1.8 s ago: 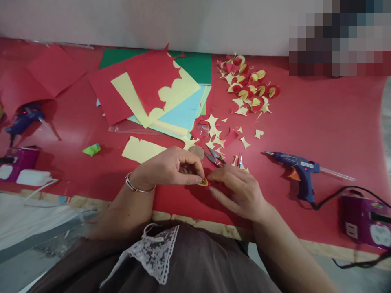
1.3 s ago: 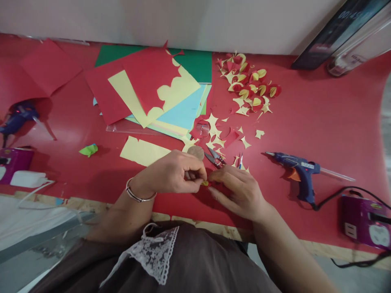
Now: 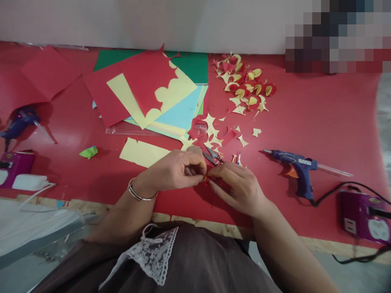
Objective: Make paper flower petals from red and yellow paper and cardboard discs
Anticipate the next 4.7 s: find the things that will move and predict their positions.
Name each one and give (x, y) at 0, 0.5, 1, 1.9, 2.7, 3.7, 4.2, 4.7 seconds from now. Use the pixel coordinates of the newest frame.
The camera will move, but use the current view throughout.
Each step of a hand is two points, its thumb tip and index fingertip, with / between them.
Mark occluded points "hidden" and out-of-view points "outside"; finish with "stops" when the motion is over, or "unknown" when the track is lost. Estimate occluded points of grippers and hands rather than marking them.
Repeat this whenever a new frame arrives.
red and yellow paper petal: (205, 177) (207, 174) (213, 171) (212, 164) stops
left hand: (201, 178)/(200, 179) (204, 173)/(202, 176) (207, 173)/(208, 174) (208, 169)/(207, 167) (213, 172)/(209, 168) (211, 170)/(208, 170) (209, 172)/(207, 174) (206, 170)/(209, 172)
right hand: (210, 179)/(209, 180) (213, 177)/(208, 177) (218, 175)/(212, 173) (216, 170)/(212, 168) (219, 171)/(214, 172) (217, 170)/(211, 171) stops

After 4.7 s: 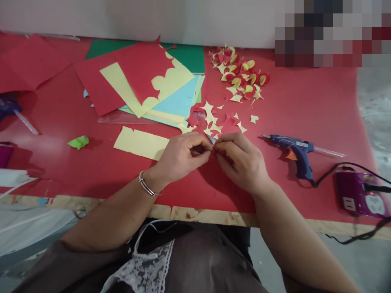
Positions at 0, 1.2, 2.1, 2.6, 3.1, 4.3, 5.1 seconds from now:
blue hot glue gun: (294, 146) (294, 147) (259, 146) stops
left hand: (208, 153)/(210, 155) (215, 152)/(210, 154) (213, 155)/(212, 160) stops
right hand: (219, 152)/(213, 153) (277, 155)/(300, 153) (258, 163)/(272, 161) (258, 164)/(271, 164) (259, 164)/(270, 167) (262, 164)/(270, 168) (263, 164)/(269, 169)

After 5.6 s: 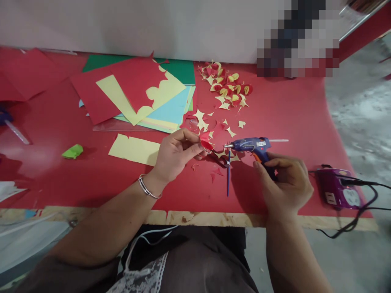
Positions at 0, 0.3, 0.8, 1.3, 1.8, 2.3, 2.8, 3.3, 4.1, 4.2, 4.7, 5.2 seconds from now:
red and yellow paper petal: (206, 145) (198, 137) (202, 142) (196, 136) (197, 136) (199, 137) (200, 137) (199, 138) (202, 143) (204, 143) (206, 144) (208, 145)
blue hot glue gun: (253, 146) (264, 146) (268, 148) stops
tiny yellow paper piece: hidden hidden hidden hidden hidden hidden hidden hidden (208, 157) (218, 149) (220, 145) (217, 144)
left hand: (209, 145)/(196, 146) (199, 139)/(190, 140) (198, 143)/(193, 143) (192, 137)/(187, 139) (194, 137)/(188, 139) (195, 138)/(189, 140) (196, 138)/(190, 140) (197, 138)/(190, 140) (196, 142)/(193, 142) (196, 145)/(195, 145) (200, 149)/(200, 155) (202, 150)/(202, 156)
right hand: (256, 162)/(265, 167) (265, 160)/(273, 162) (263, 159)/(267, 161) (205, 164)/(194, 167) (205, 165)/(195, 170) (206, 167)/(197, 169) (207, 169)/(196, 173) (207, 170)/(198, 171) (214, 157)/(210, 159) (219, 150)/(218, 150) (219, 143)/(221, 143) (217, 143)/(219, 144)

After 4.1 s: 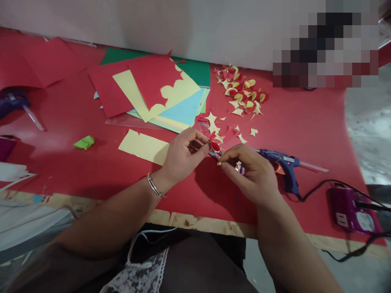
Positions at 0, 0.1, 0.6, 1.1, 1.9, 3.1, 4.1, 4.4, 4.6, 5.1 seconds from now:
tiny yellow paper piece: (219, 163) (232, 156) (234, 151) (231, 150) (224, 150) (224, 152) (222, 154) (222, 152) (221, 149) (215, 141)
left hand: (209, 146)/(205, 146) (208, 148)/(207, 149) (212, 153)/(212, 159) (214, 155)/(214, 161) (214, 154)/(212, 162) (212, 154)/(211, 160) (212, 156)/(211, 162) (212, 154)/(211, 161) (209, 152)/(208, 156) (205, 146)/(204, 150)
right hand: (225, 163)/(222, 165) (232, 156)/(232, 157) (233, 150)/(235, 149) (231, 149)/(233, 150) (227, 152)/(228, 153) (228, 154)/(228, 153) (226, 156)/(224, 157) (225, 155)/(225, 154) (228, 154)/(227, 148) (231, 150)/(229, 148)

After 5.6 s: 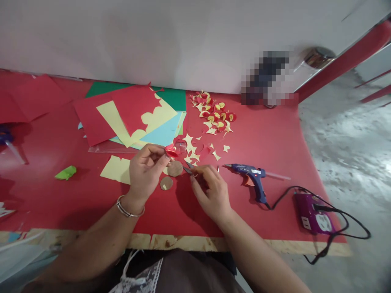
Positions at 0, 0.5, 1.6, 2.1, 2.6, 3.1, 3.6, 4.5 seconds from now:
red and yellow paper petal: (172, 152) (206, 104) hidden hidden hidden hidden hidden hidden
metal thread snips: (191, 169) (191, 169) (193, 172) (189, 176) (187, 177) (186, 176) (187, 176) (192, 178)
red paper sheet with scalloped edge: (136, 108) (136, 108) (136, 108) (136, 108) (136, 108) (136, 108) (142, 103) (142, 104)
small cardboard disc: (166, 183) (166, 183) (166, 183) (166, 183) (166, 183) (166, 183) (166, 183) (161, 200)
yellow paper circle: hidden hidden (166, 170) (168, 167) (159, 180) (156, 185) stops
left hand: (168, 154)/(165, 157) (205, 108)/(206, 111) (172, 177)/(173, 176) (165, 169)/(161, 167) (159, 181)/(153, 178) (132, 150)/(130, 144) (133, 125)/(118, 107) (170, 199)/(167, 195)
right hand: (195, 177)/(190, 175) (186, 183)/(182, 184) (199, 182)/(195, 183) (194, 185)/(191, 187) (187, 190)/(185, 193) (186, 190)/(182, 189) (193, 184)/(188, 181) (199, 181)/(199, 185)

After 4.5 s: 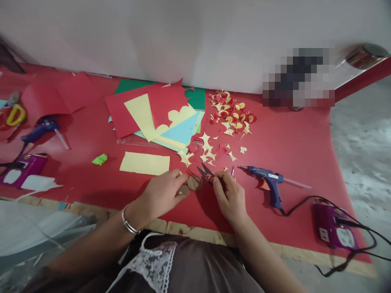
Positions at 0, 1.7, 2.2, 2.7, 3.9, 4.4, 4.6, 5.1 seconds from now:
metal thread snips: (208, 175) (215, 173) (224, 170) (226, 161) (240, 152) (226, 156) (222, 156) (220, 157)
red paper sheet with scalloped edge: (167, 103) (163, 92) (172, 130) (189, 150) hidden hidden (172, 154) (176, 151)
small cardboard disc: (184, 191) (206, 182) (211, 178) (211, 166) (227, 160) (210, 162) (203, 160) (204, 160)
left hand: (185, 192)/(183, 188) (161, 104)/(158, 100) (196, 143)/(193, 144) (203, 168)/(203, 163) unknown
right hand: (215, 178)/(214, 182) (209, 179)/(214, 181) (214, 175)/(220, 177) (217, 165)/(224, 169) (229, 156)/(236, 161) (215, 159)/(223, 165) (213, 160)/(220, 166) (211, 163)/(214, 166)

